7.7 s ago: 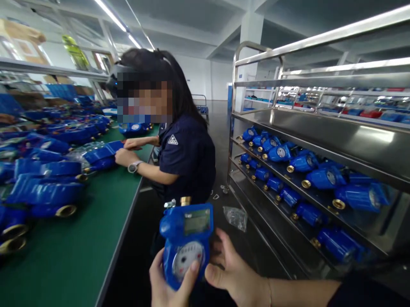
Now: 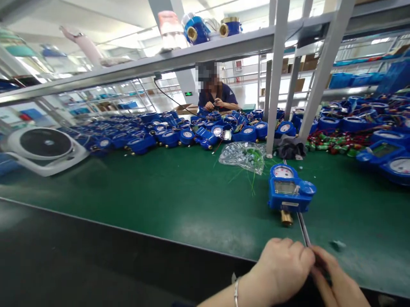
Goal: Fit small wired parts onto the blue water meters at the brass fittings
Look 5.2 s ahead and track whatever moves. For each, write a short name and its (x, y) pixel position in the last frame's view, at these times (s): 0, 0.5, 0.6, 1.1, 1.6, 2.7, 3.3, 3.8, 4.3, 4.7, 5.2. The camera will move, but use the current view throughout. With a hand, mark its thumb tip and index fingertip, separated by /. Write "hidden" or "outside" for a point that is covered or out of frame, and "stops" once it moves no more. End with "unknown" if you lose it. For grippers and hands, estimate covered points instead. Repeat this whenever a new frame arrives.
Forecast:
blue water meter: (288, 191) (288, 191) (288, 191) (288, 191) (288, 191) (298, 186) stops
thin green seal wire: hidden (339, 217) (339, 210) (326, 199) (322, 195) (332, 195) (311, 189) (313, 191) (311, 190) stops
small clear-blue plastic seal: (300, 168) (300, 168) (300, 168) (300, 168) (299, 159) hidden hidden hidden hidden hidden hidden
left hand: (306, 267)/(305, 262) (252, 200)/(252, 202) (253, 187)/(253, 188) (291, 151)/(289, 151) (301, 158)/(304, 155) (320, 216)/(302, 176) (298, 213)/(291, 204) (296, 213)/(294, 205) (293, 210)/(294, 205) stops
right hand: (312, 274)/(302, 255) (357, 234)/(358, 229) (359, 229)/(362, 228) (345, 226)/(350, 222) (342, 218)/(344, 217) (339, 200)/(341, 197) (313, 193)/(317, 192) (315, 194)/(319, 192) (312, 192)/(316, 193) stops

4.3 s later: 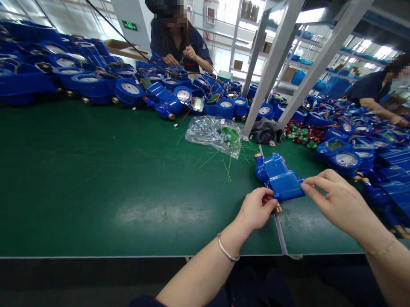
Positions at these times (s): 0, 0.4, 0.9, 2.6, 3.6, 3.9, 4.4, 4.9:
blue water meter: (279, 178) (279, 177) (279, 177) (303, 173) stops
thin green seal wire: (300, 184) (300, 183) (300, 183) (317, 188) (320, 205) (318, 205) stops
small clear-blue plastic seal: hidden hidden hidden (320, 198) (322, 209) (322, 210) (320, 210) (316, 209)
left hand: (277, 203)/(276, 197) (275, 201)/(275, 196) (276, 201)/(276, 196) (321, 204)/(315, 210) (320, 209)/(315, 212) (318, 208)/(314, 212) stops
right hand: (304, 187)/(303, 187) (304, 186)/(302, 186) (303, 186)/(302, 186) (334, 196)/(327, 194) (335, 210)/(323, 201) (334, 210)/(323, 201) (331, 212)/(322, 203) (329, 212)/(320, 201)

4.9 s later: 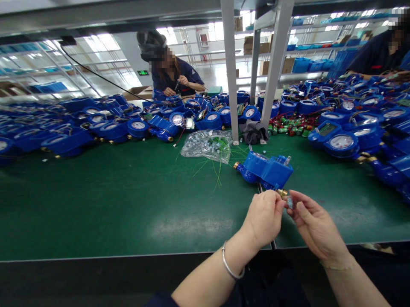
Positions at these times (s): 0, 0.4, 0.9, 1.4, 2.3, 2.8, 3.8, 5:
left hand: (282, 204)/(282, 206) (281, 202)/(280, 205) (279, 204)/(280, 206) (281, 204)/(282, 206) (290, 200)/(288, 200) (284, 203)/(288, 204) (287, 203)/(290, 206) (280, 206)/(283, 203)
right hand: (298, 204)/(292, 194) (296, 202)/(291, 192) (297, 202)/(292, 191) (294, 205)/(291, 193) (290, 211)/(290, 200) (287, 206)/(284, 210) (289, 206)/(283, 219) unknown

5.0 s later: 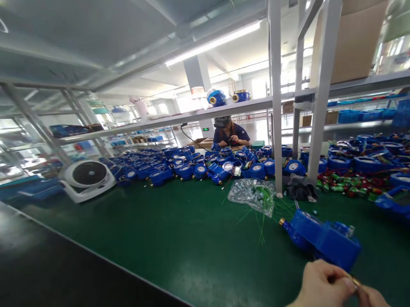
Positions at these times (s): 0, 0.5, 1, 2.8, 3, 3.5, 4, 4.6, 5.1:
blue water meter: (320, 239) (320, 239) (320, 239) (305, 249) (293, 251) (295, 233) (289, 235) (293, 232) (293, 232)
small clear-blue plastic seal: hidden hidden (345, 266) hidden hidden (269, 244) (273, 242) stops
thin green seal wire: hidden hidden hidden hidden hidden (265, 205) (231, 195) (219, 216) (227, 221)
bunch of green wires: (264, 201) (264, 201) (264, 201) (264, 201) (264, 201) (265, 197) (246, 204) (245, 224) (247, 220)
left hand: (356, 287)/(360, 286) (353, 266)/(351, 289) (347, 254)/(345, 275) (317, 271)/(285, 236) (298, 271)/(276, 232) (267, 214)/(268, 210) (229, 193)/(229, 190) (214, 210)/(213, 208) (219, 207)/(219, 206)

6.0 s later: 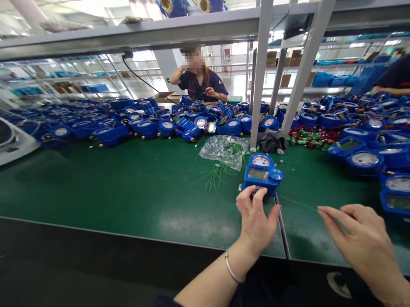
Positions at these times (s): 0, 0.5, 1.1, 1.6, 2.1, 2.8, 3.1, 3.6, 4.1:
thin green seal wire: (299, 204) (287, 194) (280, 194) (280, 193) (278, 191) (276, 208) (268, 213) (277, 206) (283, 204)
small clear-blue plastic seal: hidden hidden hidden hidden hidden hidden (284, 204) (294, 203) (291, 208)
left hand: (277, 208)/(269, 191) (278, 206)/(274, 200) (278, 207)/(275, 200) (277, 206)/(275, 200) (279, 203)/(277, 197) (278, 224)/(279, 234) (265, 247)/(264, 248) (285, 228)/(289, 231) (283, 212)/(284, 207)
right hand: (322, 218)/(322, 208) (317, 205)/(301, 199) (306, 206)/(293, 199) (305, 204)/(292, 197) (300, 198)/(286, 194) (285, 201)/(281, 194) (286, 202)/(286, 192) (295, 206)/(292, 196) (296, 204)/(286, 205)

